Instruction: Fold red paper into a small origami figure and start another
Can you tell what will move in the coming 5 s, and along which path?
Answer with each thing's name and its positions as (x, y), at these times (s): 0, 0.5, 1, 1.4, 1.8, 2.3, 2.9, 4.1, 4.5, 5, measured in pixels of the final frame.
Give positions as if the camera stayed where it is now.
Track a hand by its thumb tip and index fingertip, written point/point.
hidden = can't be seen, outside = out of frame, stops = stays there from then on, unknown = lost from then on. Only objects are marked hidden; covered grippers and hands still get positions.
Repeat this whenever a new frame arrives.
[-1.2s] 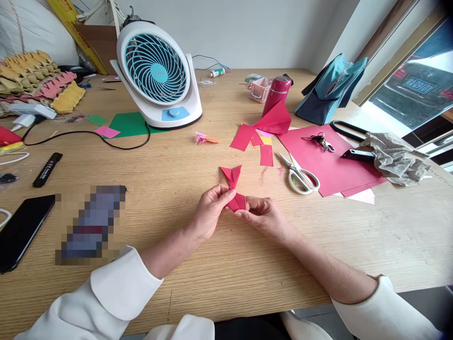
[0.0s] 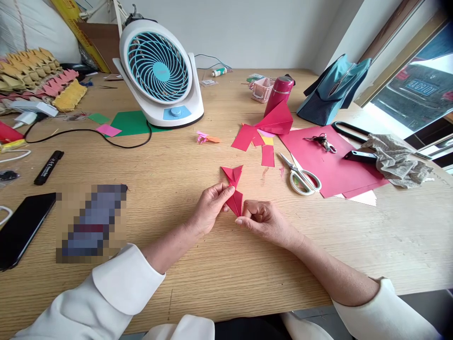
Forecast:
small red paper being folded into origami: (236, 202) (237, 208) (236, 211) (237, 213) (242, 208) (239, 211) (241, 216) (240, 216) (241, 216) (240, 207)
left hand: (239, 188)/(232, 196) (241, 190)/(235, 201) (244, 195)/(237, 198) (245, 195)/(240, 202) (234, 206)/(248, 201) (234, 212)/(243, 206) (236, 210)/(240, 213) stops
right hand: (236, 219)/(252, 227) (246, 210)/(241, 204) (244, 217)/(238, 211) (246, 213)/(237, 208) (249, 206)/(241, 204) (245, 211)/(242, 212) (248, 213)/(244, 216) (251, 211)/(245, 212) (251, 210)/(243, 199) (251, 207)/(244, 202)

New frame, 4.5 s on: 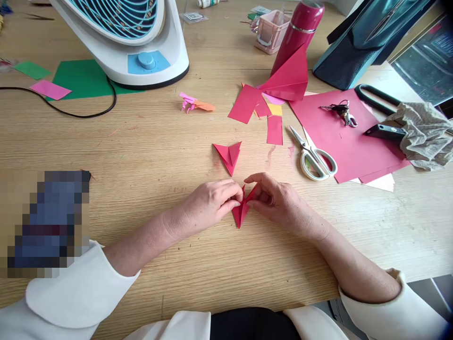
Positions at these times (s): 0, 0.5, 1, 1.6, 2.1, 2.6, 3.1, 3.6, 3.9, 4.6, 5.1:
small red paper being folded into origami: (241, 209) (241, 198) (239, 213) (240, 213) (240, 210) stops
left hand: (235, 200)/(237, 204) (233, 199)/(239, 205) (232, 203)/(237, 200) (231, 201)/(231, 210) (233, 203)/(234, 207) (233, 203)/(235, 207) (232, 206)/(242, 206) (229, 209)/(242, 208) (227, 211)/(242, 207) (229, 225)/(242, 206) (233, 230)/(240, 204)
right hand: (254, 201)/(245, 188) (254, 197)/(245, 191) (255, 203)/(243, 203) (250, 202)/(240, 187) (255, 206)/(246, 206) (261, 218)/(244, 210) (261, 218)/(242, 210) (261, 218)/(245, 212) (260, 219)/(245, 212) (258, 219)/(243, 209) (255, 219)/(244, 203)

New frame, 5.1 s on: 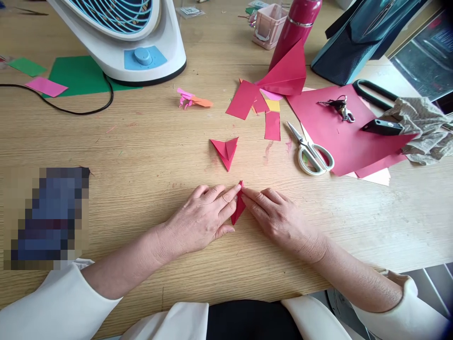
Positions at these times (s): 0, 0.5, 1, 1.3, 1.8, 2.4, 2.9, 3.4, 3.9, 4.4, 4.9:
left hand: (231, 225)/(238, 199) (238, 225)/(235, 202) (237, 226)/(239, 201) (235, 224)/(240, 203) (235, 227)/(240, 203) (227, 222)/(234, 204) (225, 222)/(231, 205) (223, 220)/(233, 200) (223, 220)/(231, 201) (226, 223)/(231, 201) (227, 228)/(231, 201)
right hand: (252, 213)/(241, 198) (249, 210)/(241, 196) (251, 206)/(238, 190) (254, 203)/(238, 192) (255, 203)/(239, 194) (252, 209)/(237, 200) (247, 212)/(233, 199) (249, 211)/(240, 201) (251, 211)/(245, 198) (241, 222)/(232, 201) (245, 219)/(242, 198)

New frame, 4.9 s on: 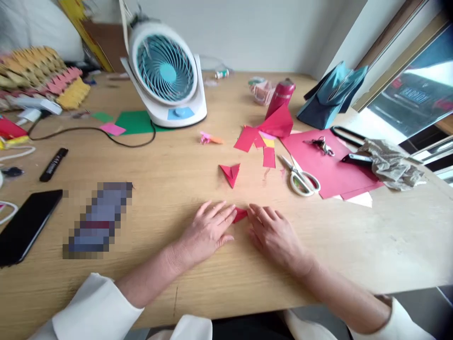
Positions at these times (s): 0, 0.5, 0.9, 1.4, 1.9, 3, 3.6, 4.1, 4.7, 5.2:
small red paper being folded into origami: (240, 215) (238, 215) (239, 215) (241, 212) (237, 213) (230, 214) stops
left hand: (234, 236)/(237, 213) (231, 238)/(238, 213) (236, 242)/(240, 215) (236, 253)/(240, 216) (231, 231)/(237, 215) (222, 216)/(223, 221) (221, 216)/(220, 221) (218, 216)/(216, 220) (229, 220)/(229, 224) (229, 220)/(229, 227)
right hand: (249, 230)/(246, 213) (248, 230)/(242, 215) (248, 228)/(243, 214) (250, 230)/(243, 214) (240, 218)/(240, 215) (236, 221)/(235, 223) (236, 220)/(237, 225) (234, 219)/(238, 224) (241, 220)/(240, 221) (238, 218)/(239, 222)

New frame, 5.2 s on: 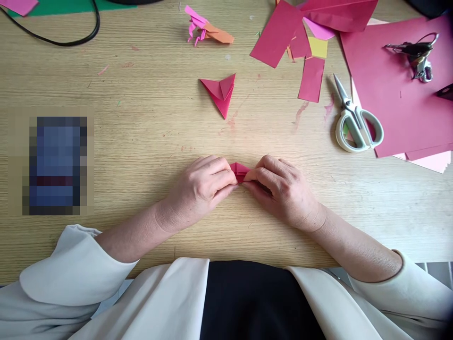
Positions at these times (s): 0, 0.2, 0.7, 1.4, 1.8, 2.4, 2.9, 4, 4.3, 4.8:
left hand: (235, 182)/(233, 190) (233, 180)/(231, 190) (232, 177)/(228, 186) (231, 177)/(229, 184) (231, 176)/(229, 183) (234, 175)/(229, 182) (234, 176)/(229, 182) (234, 174)/(238, 176) (239, 174)/(236, 178) (241, 173)/(235, 179)
right hand: (247, 179)/(248, 183) (248, 179)/(248, 183) (251, 179)/(254, 184) (255, 179)/(256, 186) (254, 177)/(257, 183) (262, 178)/(264, 182) (258, 175)/(254, 175) (256, 177)/(255, 181) (260, 178)/(261, 182) (265, 192)/(242, 184)

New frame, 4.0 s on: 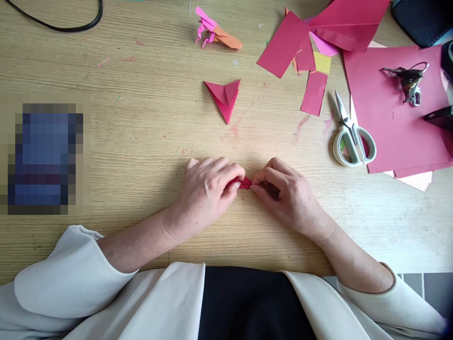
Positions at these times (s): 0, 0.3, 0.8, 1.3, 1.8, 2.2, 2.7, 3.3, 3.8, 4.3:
small red paper being folded into origami: (244, 182) (246, 182) (248, 184) (249, 183) (248, 183) (248, 183) (248, 183) (237, 181) (229, 179) (226, 178)
left hand: (235, 180)/(239, 183) (240, 182)/(237, 185) (242, 180)/(235, 185) (242, 179)/(236, 185) (241, 178)/(236, 185) (238, 178)/(236, 184) (238, 179)/(235, 183) (232, 180)/(236, 182) (212, 192)/(227, 191) (214, 197)/(229, 190)
right hand: (256, 186)/(255, 190) (260, 186)/(261, 191) (264, 201)/(242, 192) (267, 202)/(246, 192) (269, 202)/(255, 192) (262, 205)/(246, 191) (264, 202)/(250, 187) (249, 192)/(237, 191) (247, 193)/(235, 188) (248, 198)/(232, 185)

